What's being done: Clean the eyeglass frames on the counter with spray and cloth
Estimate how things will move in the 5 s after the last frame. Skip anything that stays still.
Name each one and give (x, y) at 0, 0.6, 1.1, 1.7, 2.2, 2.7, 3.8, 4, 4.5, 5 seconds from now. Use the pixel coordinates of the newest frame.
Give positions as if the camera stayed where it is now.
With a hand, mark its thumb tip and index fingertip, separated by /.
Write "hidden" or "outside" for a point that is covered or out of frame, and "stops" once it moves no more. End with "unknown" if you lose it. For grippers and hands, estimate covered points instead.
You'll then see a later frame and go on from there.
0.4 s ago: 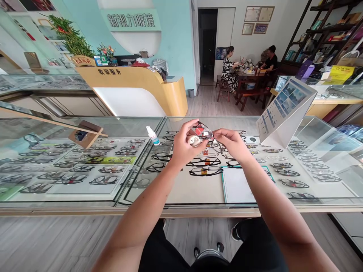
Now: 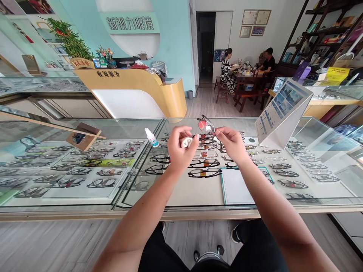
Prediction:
thin dark-rimmed eyeglasses with tag: (208, 128) (203, 128) (181, 138) (179, 147) (178, 145) (179, 142) (182, 137) (190, 130) (213, 132) (216, 130)
cream cleaning cloth: (186, 142) (190, 140) (170, 137) (170, 145) (168, 143) (171, 140) (172, 135) (176, 132) (182, 138) hidden
left hand: (198, 135)/(193, 130) (205, 135)/(202, 135) (175, 143)/(177, 140) (171, 155)/(173, 151) (169, 153)/(172, 148) (173, 145)/(175, 145) (175, 138)/(177, 137) (189, 132)/(186, 132) (191, 140)/(190, 140) (175, 153)/(176, 151)
right hand: (214, 130)/(212, 135) (207, 142)/(201, 138) (218, 133)/(215, 138) (221, 131)/(218, 135) (220, 131)/(216, 135) (219, 132)/(214, 136) (214, 135)/(209, 138) (207, 138)/(206, 141) (210, 136)/(213, 143) (212, 133)/(215, 141)

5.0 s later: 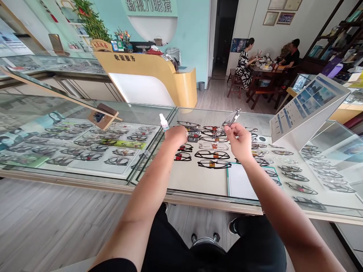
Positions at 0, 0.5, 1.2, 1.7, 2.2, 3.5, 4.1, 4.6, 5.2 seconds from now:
thin dark-rimmed eyeglasses with tag: (230, 122) (231, 121) (231, 121) (234, 118) (237, 118) (219, 124) (220, 123) (197, 107) (209, 115)
cream cleaning cloth: hidden hidden hidden (199, 130) (215, 150) stops
left hand: (184, 142)/(185, 140) (185, 141)/(184, 138) (181, 142)/(181, 139) (202, 127)/(202, 123) (219, 144)/(214, 137) (215, 128)/(211, 129) (219, 131)/(215, 132) (201, 115)/(198, 117) (212, 122)/(207, 123)
right hand: (225, 125)/(226, 133) (225, 125)/(226, 132) (226, 124)/(227, 133) (231, 121)/(231, 130) (236, 117)/(234, 127) (239, 120)/(237, 120) (230, 130)/(240, 114) (230, 127)/(229, 130) (213, 142)/(215, 143)

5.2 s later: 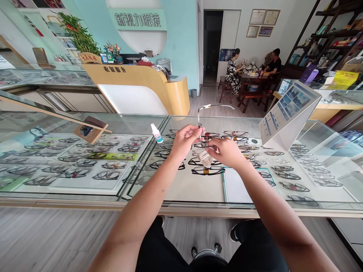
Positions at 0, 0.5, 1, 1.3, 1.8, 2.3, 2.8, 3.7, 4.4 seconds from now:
thin dark-rimmed eyeglasses with tag: (201, 123) (206, 128) (210, 132) (211, 132) (211, 132) (218, 127) (217, 127) (224, 124) (225, 123)
small white spray bottle with blue label: (157, 134) (157, 134) (157, 134) (157, 134) (157, 134) (157, 134) (153, 132) (184, 131) (193, 131)
left hand: (203, 129)/(200, 130) (206, 134)/(204, 134) (209, 138)/(207, 138) (210, 139)/(206, 138) (207, 136)/(202, 131) (165, 123)/(148, 122) (166, 126)/(156, 125) (183, 117)/(184, 124) (198, 130)/(197, 124)
right hand: (207, 148)/(209, 149) (204, 149)/(205, 134) (202, 149)/(205, 141) (202, 149)/(205, 141) (204, 148)/(205, 138) (210, 143)/(210, 131) (209, 143)/(209, 131) (213, 136)/(213, 132) (218, 132)/(214, 127)

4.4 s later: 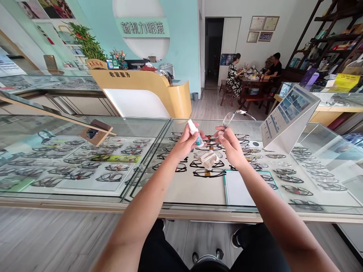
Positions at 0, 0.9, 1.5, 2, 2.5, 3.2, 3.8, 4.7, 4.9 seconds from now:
thin dark-rimmed eyeglasses with tag: (226, 125) (208, 136) (217, 129) stops
cream cleaning cloth: (209, 159) (209, 159) (209, 159) (209, 159) (209, 159) (209, 159) (211, 158) (208, 152) (204, 144)
small white spray bottle with blue label: (195, 134) (194, 138) (199, 140) (185, 131) (171, 133) (160, 135) stops
left hand: (200, 132)/(198, 127) (195, 129)/(197, 139) (201, 136)/(201, 144) (188, 127)/(189, 132) unknown
right hand: (219, 134)/(215, 130) (207, 147)/(199, 146) (214, 137)/(206, 135) (217, 135)/(209, 133) stops

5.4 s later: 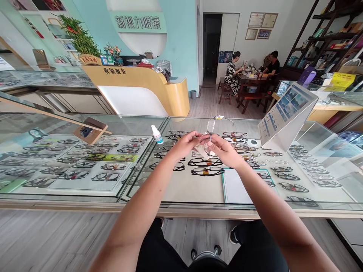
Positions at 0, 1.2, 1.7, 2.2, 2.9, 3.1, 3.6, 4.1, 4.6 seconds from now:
thin dark-rimmed eyeglasses with tag: (211, 133) (222, 128) (219, 128) (220, 129) (220, 128) (212, 134) (208, 137) stops
cream cleaning cloth: (202, 147) (201, 131) (199, 128) (200, 129) (199, 129) (197, 130) (201, 132) (203, 131) (208, 130)
left hand: (206, 138)/(202, 141) (193, 126)/(190, 130) (191, 126)/(190, 128) (191, 127)/(190, 128) (192, 125)/(189, 127) (196, 128)/(192, 127) (200, 130)/(198, 129) (203, 131)/(197, 132) (207, 137)/(201, 139)
right hand: (207, 142)/(200, 142) (224, 127)/(216, 128) (223, 127)/(214, 129) (223, 127)/(213, 129) (221, 128)/(213, 132) (212, 137)/(205, 142) (208, 140)/(202, 146) (209, 139)/(202, 146) (208, 141)/(206, 153)

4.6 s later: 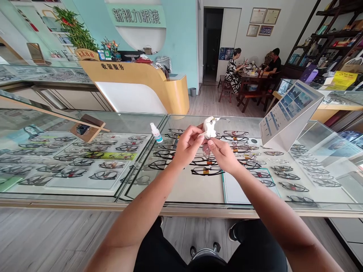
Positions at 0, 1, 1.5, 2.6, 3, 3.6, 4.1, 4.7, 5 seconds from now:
cream cleaning cloth: (209, 128) (205, 136) (204, 137) (201, 138) (202, 135) (200, 140) (202, 135) (201, 141) (203, 136)
left hand: (208, 136)/(202, 137) (207, 141)/(204, 141) (205, 138)/(205, 139) (198, 129)/(201, 137) (208, 144)/(205, 135) (200, 130)/(196, 140) (204, 139)/(203, 134) (203, 132)/(199, 140) (204, 138)/(204, 138)
right hand: (208, 140)/(207, 152) (207, 144)/(200, 157) (208, 143)/(201, 157) (208, 142)/(202, 154) (210, 139)/(206, 152) (206, 143)/(202, 156) (210, 139)/(207, 152) (208, 142)/(205, 154) (211, 139)/(208, 152)

